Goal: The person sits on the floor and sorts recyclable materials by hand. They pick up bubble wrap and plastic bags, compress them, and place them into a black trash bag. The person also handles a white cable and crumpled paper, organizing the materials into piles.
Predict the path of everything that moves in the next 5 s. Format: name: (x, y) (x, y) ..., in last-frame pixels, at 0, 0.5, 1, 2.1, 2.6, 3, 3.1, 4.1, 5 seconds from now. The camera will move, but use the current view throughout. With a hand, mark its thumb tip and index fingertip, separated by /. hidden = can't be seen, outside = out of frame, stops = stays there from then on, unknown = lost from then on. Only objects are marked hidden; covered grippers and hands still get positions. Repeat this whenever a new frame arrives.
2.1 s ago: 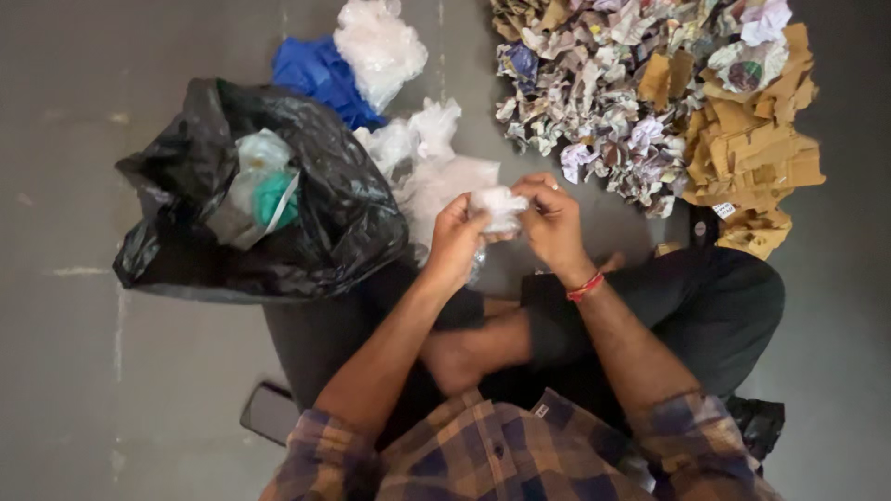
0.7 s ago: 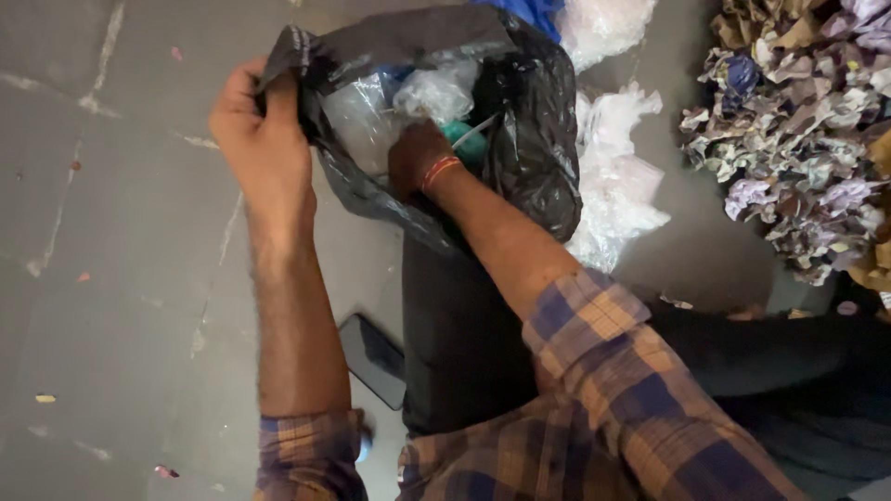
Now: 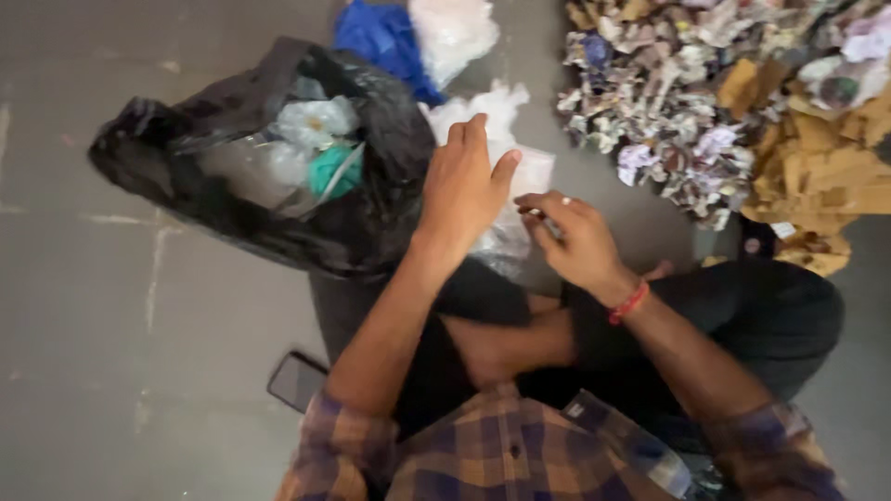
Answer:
small white plastic wad: (494, 111) (531, 112) (584, 192) (578, 190) (586, 183) (586, 185) (585, 189) (597, 185) (590, 195)
left hand: (512, 157)/(480, 119) (522, 124)/(514, 102) (571, 201)/(577, 160) (579, 192)/(580, 167) (572, 189)/(562, 163) (585, 193)/(584, 168) (580, 194)/(585, 175) (587, 198)/(580, 173) (584, 192)/(583, 188)
right hand: (530, 223)/(522, 206) (607, 190)/(611, 170) (602, 192)/(603, 173) (601, 202)/(594, 187) (599, 190)/(602, 179) (592, 199)/(591, 184) (589, 201)/(588, 183) (604, 188)/(601, 185) (590, 198)/(591, 187)

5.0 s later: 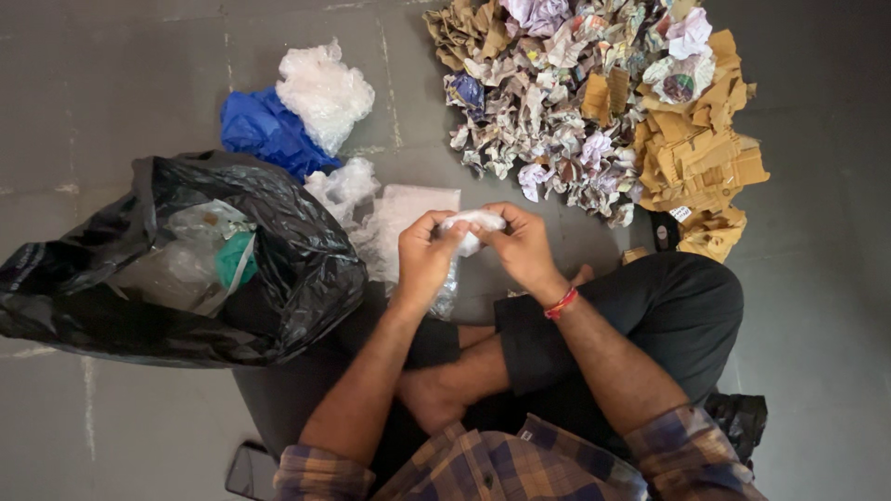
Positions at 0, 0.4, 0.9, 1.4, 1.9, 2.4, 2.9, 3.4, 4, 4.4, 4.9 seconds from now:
small white plastic wad: (472, 225) (475, 224) (476, 224) (474, 225) (472, 227) (370, 211) hidden hidden hidden hidden hidden
small white plastic wad: hidden hidden hidden hidden hidden hidden hidden hidden (463, 196) (464, 194) (479, 223)
left hand: (464, 225)/(464, 220) (463, 226)/(466, 222) (452, 220)/(456, 218) (447, 219)/(455, 218) (447, 218)/(453, 219) (450, 223)/(460, 211) (493, 234)/(488, 233) (451, 237)/(440, 213) (425, 219)/(412, 206) (440, 256)/(412, 244) (468, 232)/(464, 193)
right hand: (475, 228)/(475, 217) (479, 224)/(478, 211) (479, 221)/(481, 209) (479, 222)/(480, 211) (477, 224)/(477, 213) (383, 219)/(382, 219) (193, 273)/(196, 243) (271, 258)/(259, 253) (497, 229)/(506, 199) (469, 240)/(455, 203) (503, 216)/(489, 210)

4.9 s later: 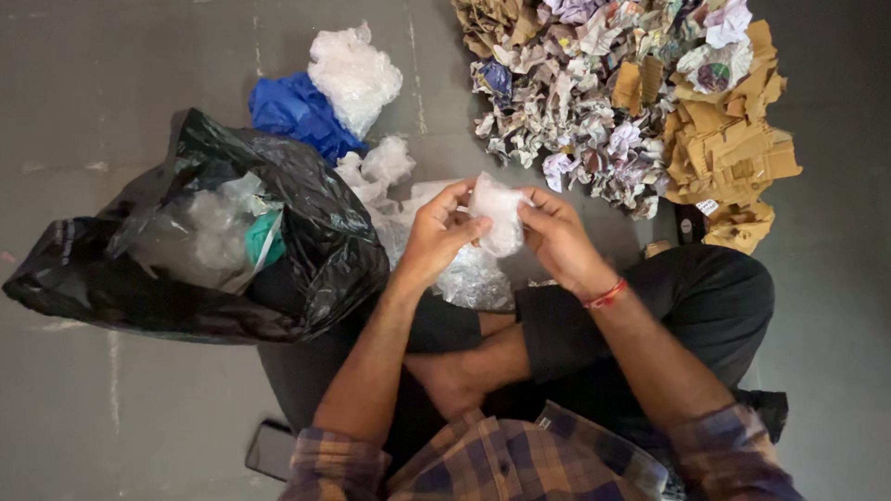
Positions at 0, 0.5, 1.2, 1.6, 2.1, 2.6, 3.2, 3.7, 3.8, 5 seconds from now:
small white plastic wad: (497, 214) (480, 213) (485, 219) (491, 210) (492, 198) (480, 208) (484, 214) (483, 201) (466, 192) hidden
left hand: (487, 223)/(483, 184) (479, 215)/(472, 190) (478, 221)/(476, 209) (480, 221)/(475, 212) (490, 225)/(492, 197) (475, 214)/(484, 203) (485, 224)/(486, 218) (462, 206)/(471, 203) (443, 201)/(458, 198) (459, 216)/(448, 197)
right hand: (523, 207)/(508, 202) (486, 220)/(487, 204) (489, 227)/(485, 212) (496, 216)/(500, 209) (502, 223)/(501, 205) (486, 226)/(487, 191) (493, 226)/(491, 196) (485, 210)/(483, 203) (469, 205)/(468, 197) (351, 279)/(320, 270)

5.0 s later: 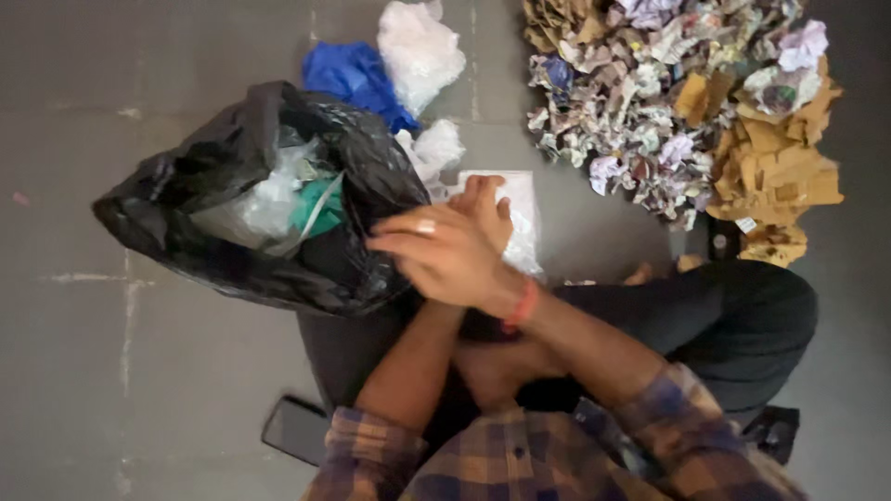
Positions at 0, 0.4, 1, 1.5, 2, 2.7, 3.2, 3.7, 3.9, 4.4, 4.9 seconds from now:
flat translucent plastic bag: (504, 206) (504, 206) (608, 148) (578, 188) (580, 219) (586, 203) (586, 205) (569, 194) (572, 197) (581, 190) (411, 204)
left hand: (505, 205)/(495, 184) (491, 223)/(486, 219) (492, 198)/(490, 198) (525, 200)/(527, 172) (502, 223)/(531, 215) (548, 206)/(546, 179) (527, 188)/(540, 179) (538, 201)/(531, 174) (539, 204)/(537, 198) (539, 195)/(540, 196) (538, 197)/(538, 204)
right hand: (406, 257)/(377, 245) (558, 219)/(568, 203) (607, 165)/(615, 152) (590, 201)/(596, 173) (602, 198)/(599, 193) (568, 201)/(571, 182) (596, 205)/(580, 192) (562, 204)/(565, 179) (563, 203)/(566, 188) (573, 199)/(573, 189) (458, 217)/(446, 192)

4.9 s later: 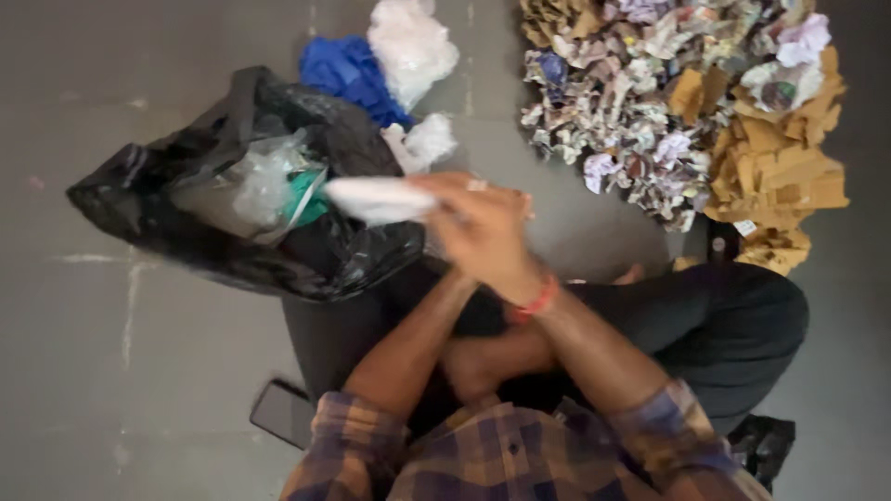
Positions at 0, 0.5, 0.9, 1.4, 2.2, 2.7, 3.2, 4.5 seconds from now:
long bubble wrap sheet: (448, 215) (448, 215) (448, 215) (483, 250) (562, 205) (569, 186) (595, 167) (547, 266)
thin pale yellow cable: hidden hidden hidden hidden (501, 251) (501, 251) (501, 251) (520, 221)
left hand: (526, 197)/(527, 204) (553, 211)/(545, 211) (545, 209)/(536, 205) (466, 210)/(466, 205) (493, 166)/(472, 143) (486, 168)/(491, 158) (442, 153)/(458, 171) (504, 218)/(504, 216)
right hand: (434, 214)/(422, 188) (304, 195)/(312, 191) (296, 201)/(283, 180) (560, 234)/(566, 208) (574, 210)/(580, 190) (603, 187)/(578, 170) (658, 181)/(634, 157) (524, 232)/(534, 190)

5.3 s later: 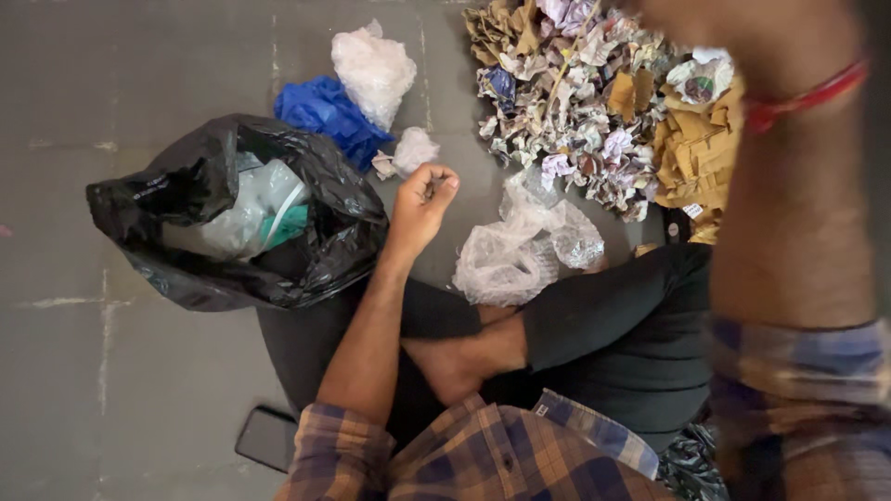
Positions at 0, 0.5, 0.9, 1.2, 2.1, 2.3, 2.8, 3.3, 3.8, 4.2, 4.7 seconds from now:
black trash bag: (239, 213) (239, 213) (239, 213) (239, 213) (239, 213) (239, 213) (239, 213) (243, 198) (200, 191) (208, 178) (230, 200)
thin pale yellow cable: (564, 77) (348, 105) (145, 173) (191, 222) (247, 235) stops
left hand: (455, 181)/(454, 184) (486, 208)/(485, 202) (497, 204)/(494, 182) (504, 196)/(501, 183) (491, 175)/(490, 174) (495, 177)/(493, 175) (494, 181)/(490, 176) (493, 193)/(484, 177) (492, 199)/(477, 172) (410, 261)/(396, 271) (286, 221)/(285, 206)
right hand: (570, 34)/(567, 24) (300, 75)/(284, 63) (125, 159)/(132, 158) (215, 224)/(216, 227) (213, 221)/(213, 221) (221, 202)/(196, 201) (326, 181)/(330, 144) (345, 168)/(339, 150) (236, 59)/(235, 53) (290, 93)/(277, 80) (359, 219)/(345, 200)

